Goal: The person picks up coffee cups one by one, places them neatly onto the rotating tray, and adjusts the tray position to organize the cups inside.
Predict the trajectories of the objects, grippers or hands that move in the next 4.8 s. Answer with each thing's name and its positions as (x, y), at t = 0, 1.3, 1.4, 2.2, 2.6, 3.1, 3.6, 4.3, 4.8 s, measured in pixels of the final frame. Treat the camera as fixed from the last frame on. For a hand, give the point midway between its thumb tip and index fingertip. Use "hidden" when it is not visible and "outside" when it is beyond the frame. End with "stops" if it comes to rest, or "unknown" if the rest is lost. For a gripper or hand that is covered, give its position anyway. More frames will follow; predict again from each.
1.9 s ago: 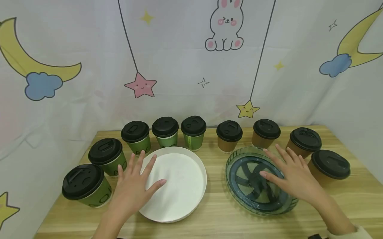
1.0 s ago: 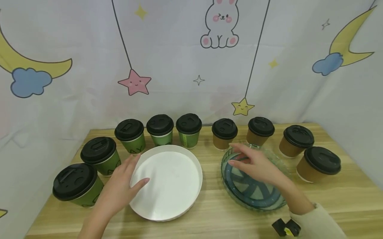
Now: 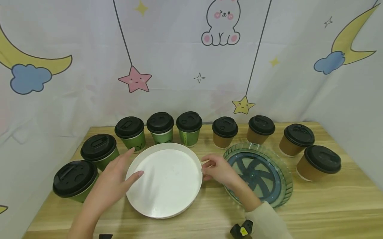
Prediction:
green coffee cup with black lid: (78, 182) (78, 182) (78, 182) (80, 182) (80, 183) (82, 183) (117, 170) (170, 180) (179, 185)
left hand: (137, 158) (73, 165) (72, 168) (76, 174) (74, 175) (77, 175) (114, 165) (169, 173) (177, 179)

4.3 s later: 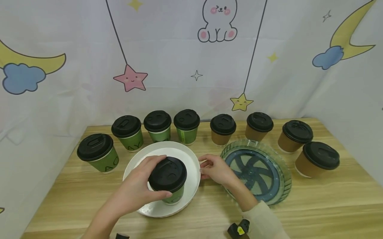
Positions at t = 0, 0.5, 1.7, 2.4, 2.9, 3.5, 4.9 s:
green coffee cup with black lid: (168, 179) (177, 184) (176, 185) (164, 190) (159, 191) (151, 191) (137, 186)
left hand: (167, 173) (175, 179) (111, 166) (96, 169) (90, 168) (86, 164) (84, 166)
right hand: (195, 164) (195, 164) (192, 157) (197, 161) (193, 161) (190, 154) (193, 159)

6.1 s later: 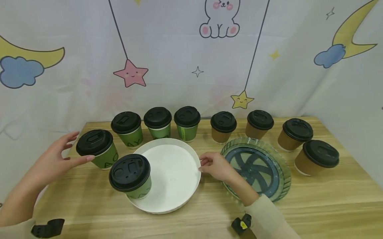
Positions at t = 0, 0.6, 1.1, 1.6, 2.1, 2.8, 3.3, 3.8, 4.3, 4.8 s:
green coffee cup with black lid: (98, 149) (98, 149) (99, 149) (97, 149) (93, 143) (110, 131) (138, 129) (162, 145) (166, 163) (167, 176)
left hand: (86, 142) (91, 140) (92, 141) (92, 141) (88, 135) (105, 124) (134, 123) (158, 141) (165, 159) (165, 175)

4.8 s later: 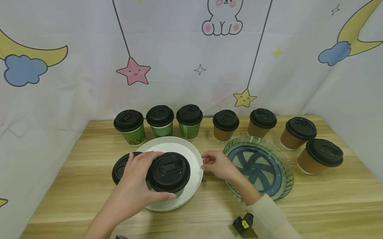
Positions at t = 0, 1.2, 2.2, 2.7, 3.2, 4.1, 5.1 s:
green coffee cup with black lid: (127, 170) (127, 170) (127, 170) (127, 170) (127, 170) (131, 167) (137, 148)
green coffee cup with black lid: (169, 174) (168, 180) (168, 183) (167, 183) (168, 184) (159, 186) (139, 180)
left hand: (167, 173) (167, 181) (164, 182) (162, 176) (145, 169) (89, 149) (90, 157)

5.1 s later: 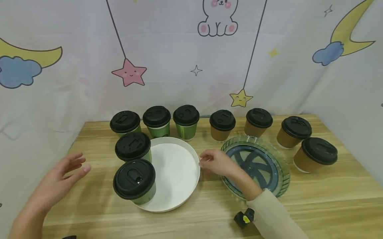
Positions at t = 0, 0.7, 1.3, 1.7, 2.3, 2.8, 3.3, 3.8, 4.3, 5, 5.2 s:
green coffee cup with black lid: (134, 149) (137, 146) (142, 142) (145, 142) stops
green coffee cup with black lid: (136, 182) (133, 179) (128, 172) stops
green coffee cup with black lid: (126, 123) (126, 123) (126, 123) (126, 123) (126, 123) (126, 123) (125, 125) (121, 126) (108, 125) (95, 121) (98, 121)
left hand: (86, 159) (93, 157) (103, 147) (109, 136) (116, 121) (118, 120) (121, 122) (117, 122) (103, 118) (90, 113) (93, 112)

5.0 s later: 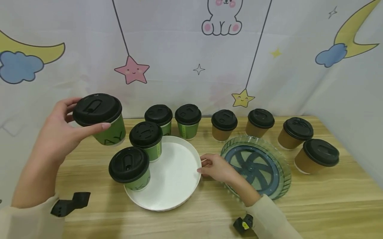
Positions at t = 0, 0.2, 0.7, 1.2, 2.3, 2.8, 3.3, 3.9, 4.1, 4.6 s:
green coffee cup with black lid: (101, 119) (104, 118) (125, 121) (152, 130) (175, 174) (174, 180) (169, 183) (161, 184) stops
left hand: (93, 110) (96, 109) (117, 112) (147, 125) (172, 172) (171, 178) (166, 180) (159, 182) stops

